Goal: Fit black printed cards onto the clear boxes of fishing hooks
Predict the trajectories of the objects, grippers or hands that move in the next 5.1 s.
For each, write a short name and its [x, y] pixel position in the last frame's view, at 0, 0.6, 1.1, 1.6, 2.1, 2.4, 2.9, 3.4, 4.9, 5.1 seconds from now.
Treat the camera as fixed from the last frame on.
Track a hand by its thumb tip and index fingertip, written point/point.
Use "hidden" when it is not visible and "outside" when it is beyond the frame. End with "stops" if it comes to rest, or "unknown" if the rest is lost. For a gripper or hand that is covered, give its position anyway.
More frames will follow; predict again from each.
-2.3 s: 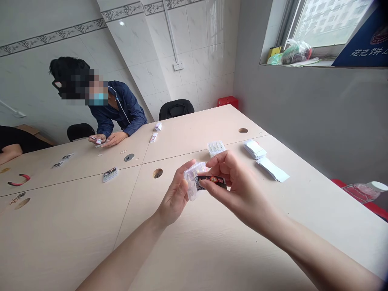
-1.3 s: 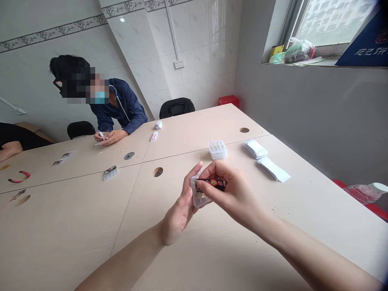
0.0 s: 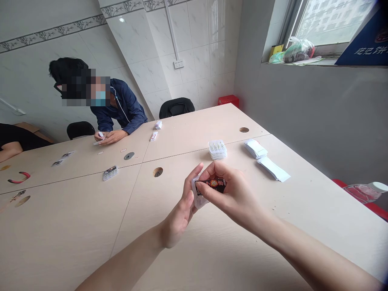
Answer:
left hand: [190, 188]/[201, 167] [189, 188]/[201, 166] [188, 187]/[201, 166] [189, 187]/[201, 166] [189, 187]/[201, 166] [193, 189]/[201, 166] [198, 190]/[200, 166] stops

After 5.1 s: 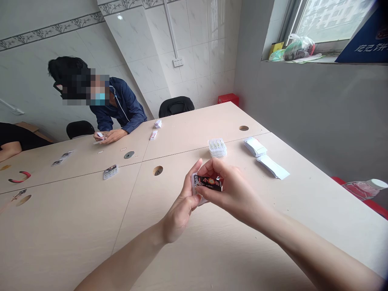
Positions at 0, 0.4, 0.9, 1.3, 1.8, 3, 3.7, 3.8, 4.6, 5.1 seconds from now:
black printed card: [208, 183] [202, 183] [202, 183] [202, 183] [200, 178] [194, 176] stops
left hand: [198, 191]/[199, 162] [196, 189]/[207, 171] [193, 176]/[208, 169] [192, 176]/[207, 170] [186, 173]/[198, 163] [179, 173]/[192, 162] [178, 176]/[191, 164] stops
right hand: [202, 189]/[202, 182] [202, 190]/[199, 180] [203, 191]/[196, 178] [203, 188]/[198, 179] [204, 183]/[206, 182] [207, 169]/[211, 183] [208, 169]/[213, 183] [208, 170]/[213, 184] [208, 171]/[214, 185] [207, 173]/[213, 186]

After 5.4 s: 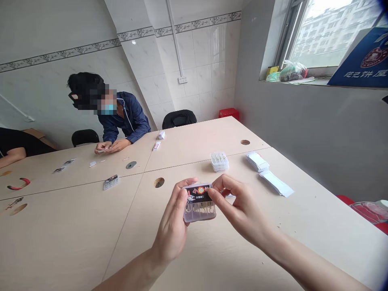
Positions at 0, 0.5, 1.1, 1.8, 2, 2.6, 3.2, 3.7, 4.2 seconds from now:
left hand: [184, 188]/[194, 180] [190, 187]/[199, 178] [189, 189]/[196, 179] [190, 190]/[198, 180] [190, 190]/[198, 180] [189, 185]/[210, 185] [189, 186]/[208, 182] stops

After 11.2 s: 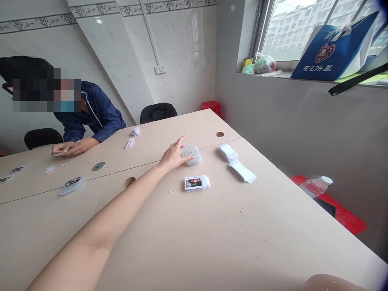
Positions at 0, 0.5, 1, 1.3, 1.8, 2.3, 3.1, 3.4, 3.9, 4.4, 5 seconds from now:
clear box of fishing hooks: [190, 152] [167, 203] [169, 220] [145, 196] [138, 193] [122, 188] [126, 187] [145, 194] [165, 217] [163, 213] [166, 212]
left hand: [191, 155]/[186, 137] [169, 211]/[160, 180] [168, 228]/[164, 195] [144, 203]/[134, 184] [137, 202]/[129, 185] [117, 195]/[118, 186] [124, 194]/[124, 186] [143, 204]/[139, 189] [164, 229]/[161, 202] [164, 223]/[161, 195] [164, 224]/[160, 193]

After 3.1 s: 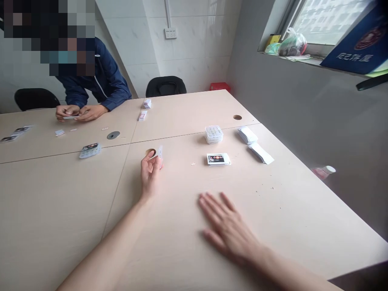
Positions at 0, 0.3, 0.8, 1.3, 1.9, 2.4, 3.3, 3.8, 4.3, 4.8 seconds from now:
clear box of fishing hooks: [159, 154] [179, 162] [199, 183] [195, 179] stops
left hand: [160, 159]/[156, 153] [180, 170]/[172, 157] [198, 192]/[195, 170] [195, 188]/[193, 164] stops
right hand: [206, 230]/[202, 199] [222, 234]/[215, 200] [239, 183]/[236, 165] [222, 165]/[215, 150] [223, 163]/[218, 152] [222, 165]/[216, 148] [220, 163]/[217, 153] stops

